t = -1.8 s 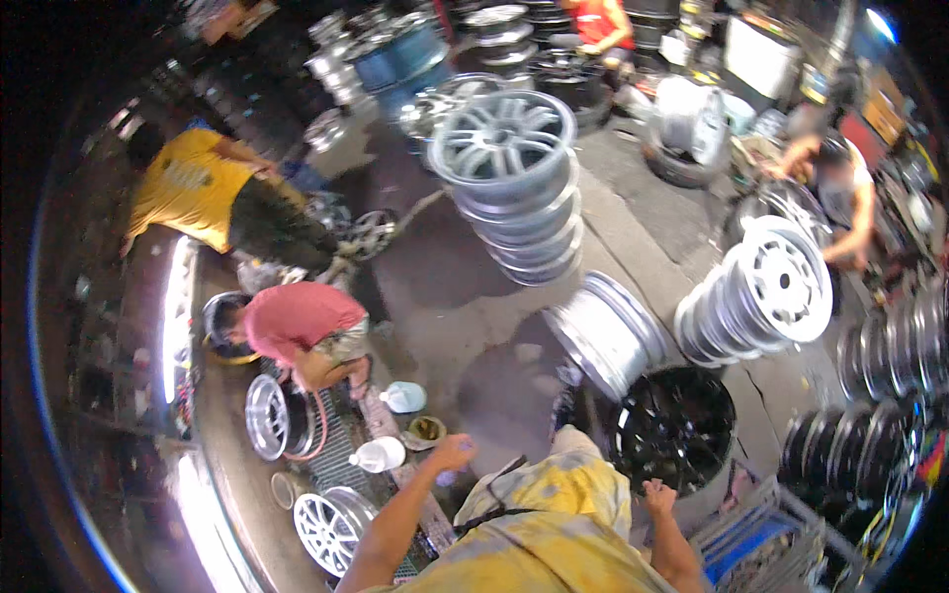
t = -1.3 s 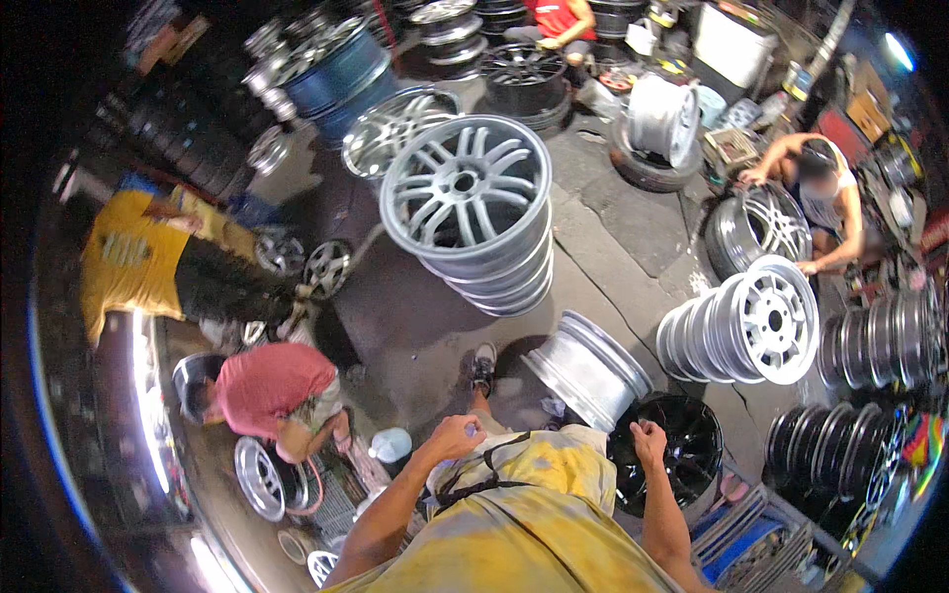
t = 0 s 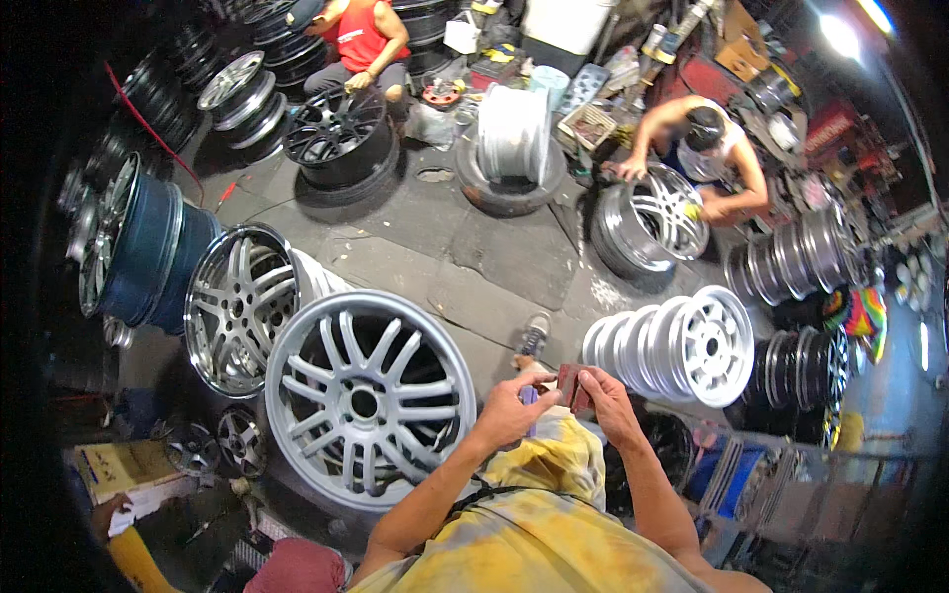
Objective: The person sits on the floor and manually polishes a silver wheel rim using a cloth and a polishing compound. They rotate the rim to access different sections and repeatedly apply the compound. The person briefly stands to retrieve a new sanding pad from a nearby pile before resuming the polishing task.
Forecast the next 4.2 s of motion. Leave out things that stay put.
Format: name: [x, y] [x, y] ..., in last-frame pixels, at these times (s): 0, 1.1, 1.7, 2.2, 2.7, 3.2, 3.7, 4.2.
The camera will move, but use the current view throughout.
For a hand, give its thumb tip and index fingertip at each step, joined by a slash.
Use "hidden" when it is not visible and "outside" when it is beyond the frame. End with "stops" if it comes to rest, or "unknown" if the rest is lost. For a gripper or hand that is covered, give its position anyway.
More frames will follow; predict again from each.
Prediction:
red-brown sandpaper piece: [572, 385] [646, 159] [644, 98] [649, 82] [587, 41] [533, 20] [512, 36] [507, 34]
purple plastic wrapper: [529, 403] [627, 164] [626, 106] [630, 81] [581, 54] [539, 35] [542, 45] [538, 61]
left hand: [557, 400]/[552, 384] [647, 164]/[632, 164] [646, 100]/[640, 106] [645, 76]/[637, 81] [582, 38]/[583, 42] [523, 20]/[528, 23] [532, 50]/[527, 50] [535, 64]/[531, 70]
right hand: [583, 376]/[569, 380] [645, 156]/[648, 164] [646, 94]/[647, 98] [659, 85]/[662, 86] [593, 48]/[593, 40] [541, 17]/[539, 21] [505, 35]/[513, 37] [502, 39]/[508, 39]

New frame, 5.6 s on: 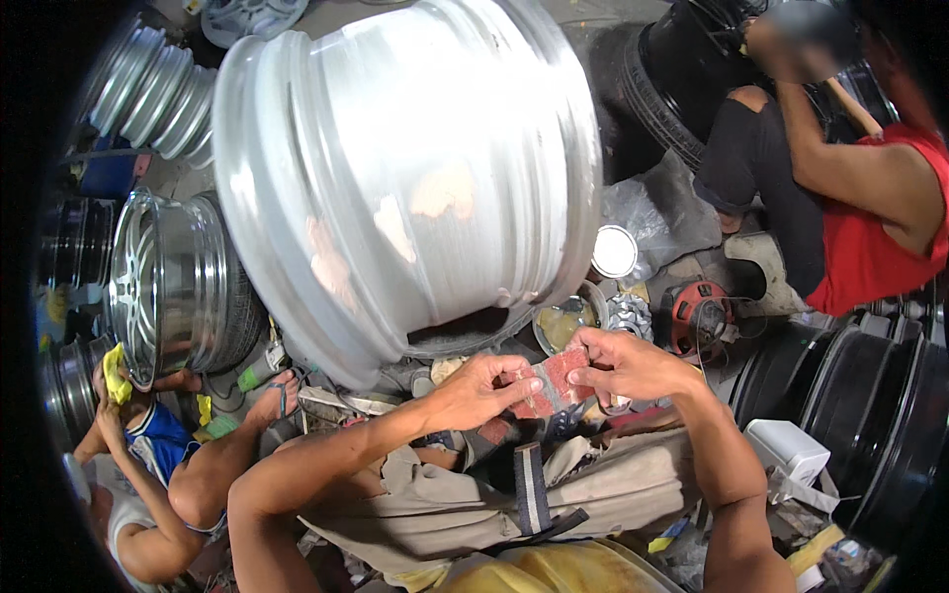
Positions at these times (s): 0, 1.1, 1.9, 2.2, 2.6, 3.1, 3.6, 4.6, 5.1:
red-brown sandpaper piece: [555, 382] [598, 377] [562, 384] [550, 388] [552, 385] [561, 374] [565, 296] [574, 282] [404, 189]
silver wheel rim with filler patches: [408, 178] [408, 178] [408, 178] [408, 178] [408, 178] [408, 178] [408, 178] [408, 178] [434, 154]
left hand: [537, 389]/[534, 393] [527, 389]/[522, 371] [541, 377]/[542, 379] [544, 395]/[539, 370] [541, 383]/[544, 367] [548, 394]/[544, 367] [404, 379]/[369, 350] [383, 350]/[341, 334] [302, 43]/[320, 58]
right hand: [574, 379]/[575, 370] [589, 386]/[587, 372] [560, 396]/[554, 383] [550, 400]/[547, 390] [546, 406]/[543, 385] [563, 396]/[567, 382] [560, 319]/[565, 317] [570, 302]/[574, 262] [413, 226]/[407, 177]

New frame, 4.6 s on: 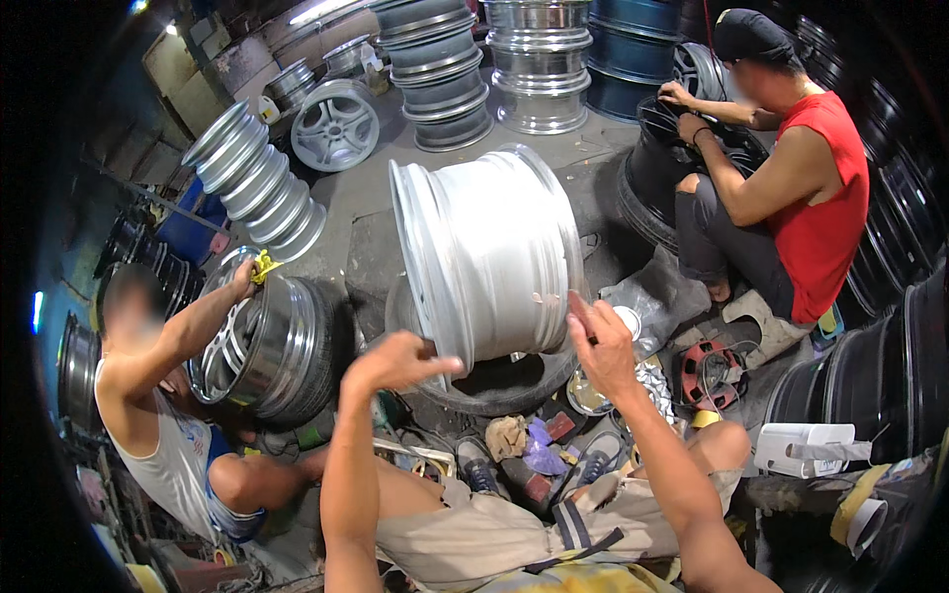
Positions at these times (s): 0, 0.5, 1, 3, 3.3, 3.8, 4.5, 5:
red-brown sandpaper piece: [578, 308] [480, 254] [477, 232] [491, 258] [482, 235] [489, 262] [471, 224] [475, 240]
left hand: [455, 368]/[421, 368] [412, 173]/[417, 185] [419, 183]/[420, 191] stops
right hand: [578, 321]/[577, 297] [484, 275]/[482, 247] [481, 247]/[480, 227] [489, 254]/[488, 232] [488, 253]/[485, 234] [492, 268]/[488, 246] [487, 255]/[483, 236] [481, 259]/[477, 240]

